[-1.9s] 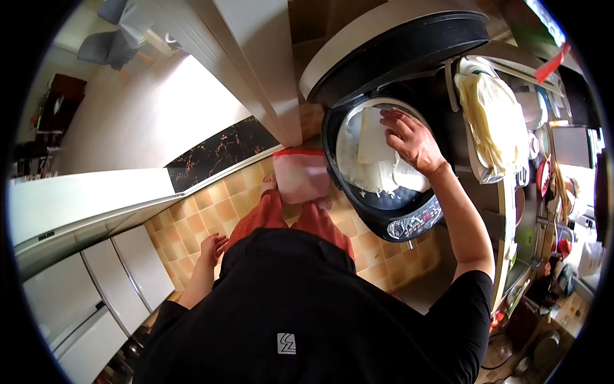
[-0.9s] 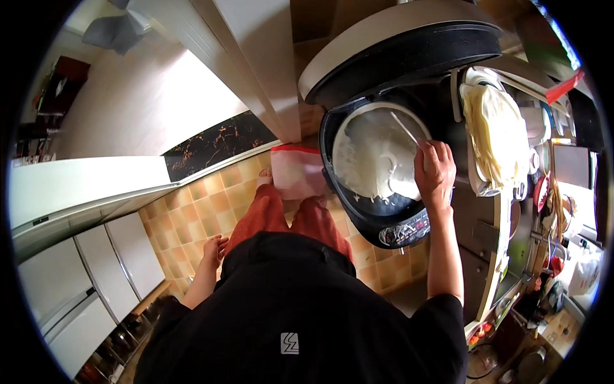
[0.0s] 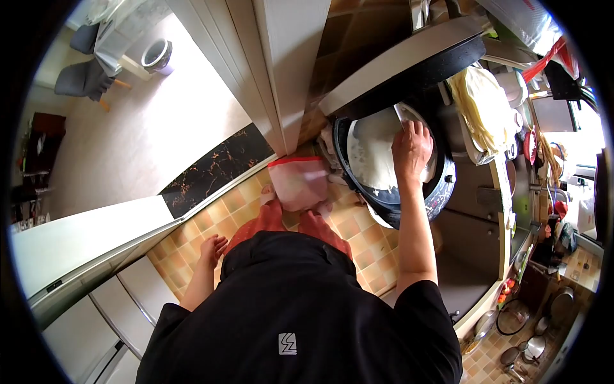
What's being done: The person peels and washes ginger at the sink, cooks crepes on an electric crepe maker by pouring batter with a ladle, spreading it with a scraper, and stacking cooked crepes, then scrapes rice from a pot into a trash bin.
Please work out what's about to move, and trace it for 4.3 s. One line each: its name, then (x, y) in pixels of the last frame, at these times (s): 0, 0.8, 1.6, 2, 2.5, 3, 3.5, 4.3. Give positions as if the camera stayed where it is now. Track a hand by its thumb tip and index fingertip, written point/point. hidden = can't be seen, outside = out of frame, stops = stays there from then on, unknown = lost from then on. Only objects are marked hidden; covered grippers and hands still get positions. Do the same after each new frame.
white plastic scraper: (399, 116) (373, 166) (425, 188) (418, 164) (416, 147) (408, 181) (377, 174) (401, 166)
left hand: (215, 238)/(217, 234) (224, 240)/(226, 237) (239, 246)/(239, 243) (231, 239)/(231, 236) (217, 220)/(220, 219) (206, 199)/(209, 198) (203, 189)/(207, 189) (199, 206)/(203, 205)
right hand: (405, 130)/(406, 124) (391, 178)/(384, 172) (446, 192)/(442, 189) (436, 173)/(434, 168) (435, 165)/(429, 153) (413, 201)/(412, 192) (373, 198)/(374, 197) (421, 179)/(419, 175)

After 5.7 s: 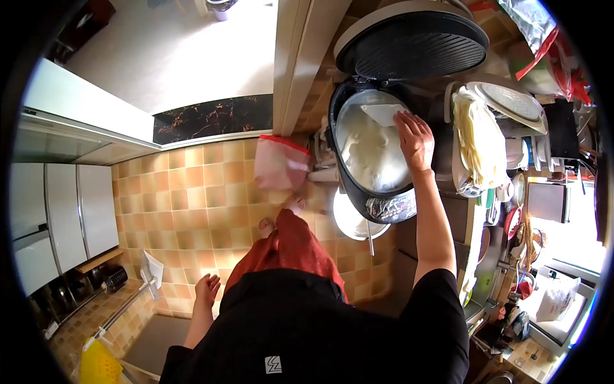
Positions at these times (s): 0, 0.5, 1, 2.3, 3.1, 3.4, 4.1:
white plastic scraper: (383, 114) (404, 140) (383, 173) (365, 124) (394, 161) (366, 146) (421, 173)
left hand: (206, 277)/(208, 273) (201, 267)/(204, 264) (206, 260)/(208, 255) (236, 295)/(237, 290) (242, 296)/(241, 291) (242, 302)/(242, 298) (241, 294)/(242, 290)
right hand: (404, 126)/(399, 117) (421, 155)/(418, 145) (402, 183)/(401, 175) (382, 140)/(379, 135) (416, 164)/(407, 157) (391, 154)/(383, 148) (440, 177)/(434, 172)

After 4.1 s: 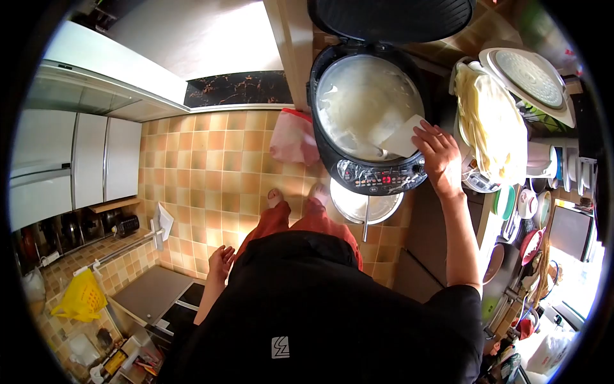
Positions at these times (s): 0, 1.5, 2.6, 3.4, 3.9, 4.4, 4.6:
white plastic scraper: (403, 137) (394, 127) (368, 114) (378, 83) (379, 118) (374, 70) (375, 77)
left hand: (220, 247)/(224, 245) (221, 242)/(225, 240) (185, 129)/(190, 132) (190, 117)/(195, 121) (194, 122)/(199, 125) (197, 118)/(202, 121) (195, 123)/(200, 126)
right hand: (428, 147)/(420, 138) (421, 141)/(410, 129) (375, 130)/(380, 120) (375, 91)/(382, 96) (371, 132)/(375, 138) (374, 77)/(377, 84) (377, 91)/(383, 90)

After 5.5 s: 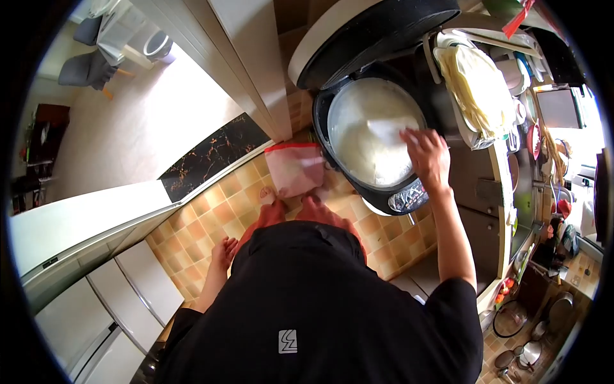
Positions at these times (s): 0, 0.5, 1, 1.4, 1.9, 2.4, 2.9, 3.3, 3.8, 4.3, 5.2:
white plastic scraper: (390, 131) (386, 161) (403, 122) (368, 110) (355, 126) (375, 126) (398, 127) (381, 158) (391, 144) (390, 151) (372, 122)
left hand: (224, 239)/(227, 236) (219, 243)/(222, 240) (219, 241)/(223, 237) (221, 243)/(225, 239) (223, 243)/(226, 240) (224, 245)/(227, 241) (217, 234)/(221, 232) (208, 217)/(212, 215) (201, 210)/(206, 209) (207, 218)/(212, 217) (231, 255)/(234, 252)
right hand: (411, 146)/(404, 134) (403, 158)/(402, 150) (413, 126)/(416, 128) (381, 136)/(377, 129) (381, 145)/(371, 135) (405, 139)/(396, 129) (419, 146)/(413, 136) (383, 184)/(384, 180) (388, 164)/(391, 160) (411, 141)/(412, 138) (383, 113)/(382, 109)

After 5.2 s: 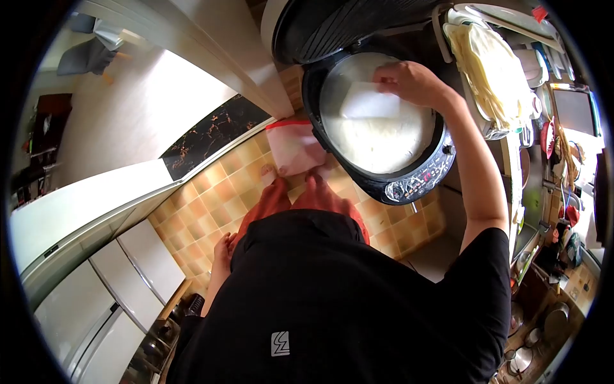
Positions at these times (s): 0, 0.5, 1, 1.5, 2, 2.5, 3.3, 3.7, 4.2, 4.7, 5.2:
white plastic scraper: (369, 101) (389, 85) (401, 118) (404, 120) (362, 94) (384, 92) (396, 80) (393, 105) (379, 106) (415, 215) (418, 266)
left hand: (225, 235)/(229, 232) (221, 232)/(225, 229) (219, 227)/(223, 224) (217, 225)/(222, 222) (218, 226)/(223, 222) (218, 229)/(223, 226) (216, 221)/(221, 218) (218, 224)/(223, 220) (210, 212)/(215, 210) (214, 198)/(217, 199) (388, 281)/(389, 270)
right hand: (382, 91)/(381, 87) (406, 83)/(407, 78) (417, 123)/(420, 120) (419, 127)/(421, 125) (382, 95)/(384, 97) (403, 101)/(406, 99) (405, 109)/(404, 103) (405, 137)/(403, 130) (392, 153)/(394, 152) (413, 235)/(410, 230) (415, 281)/(413, 277)

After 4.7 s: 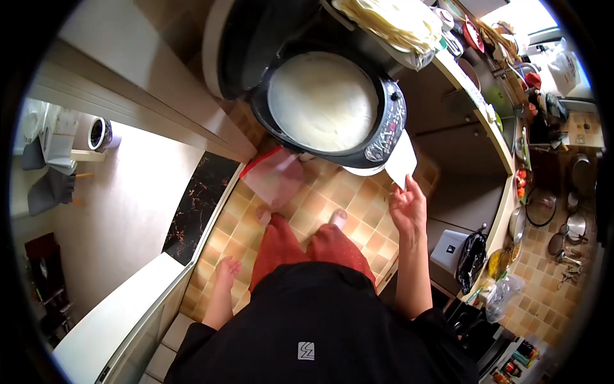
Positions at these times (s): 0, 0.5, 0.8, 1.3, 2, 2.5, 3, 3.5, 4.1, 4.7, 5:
white plastic scraper: (401, 160) (433, 204) (443, 205) (451, 126) hidden hidden hidden hidden hidden hidden hidden
amber glass bowl of scrambled egg: (498, 264) (498, 264) (498, 264) (498, 264) (498, 264) (498, 264) (498, 264) (499, 259) (506, 255) stops
left hand: (229, 255)/(232, 255) (417, 231)/(412, 223) (437, 226)/(435, 227) (447, 142)/(447, 144) (412, 34)/(410, 40) (442, 110)/(438, 113) (497, 229)/(492, 227) (500, 249)/(495, 248) (511, 240)/(504, 239) (481, 255)/(478, 250) (477, 249)/(473, 250)
right hand: (410, 177)/(405, 175) (439, 218)/(436, 216) (448, 219)/(443, 217) (470, 214)/(466, 211) (485, 230)/(479, 227) (486, 242)/(481, 240) (477, 297)/(480, 299) (474, 301)/(476, 303) (485, 291)/(488, 290) (485, 284)/(488, 284) (484, 278)/(487, 278)

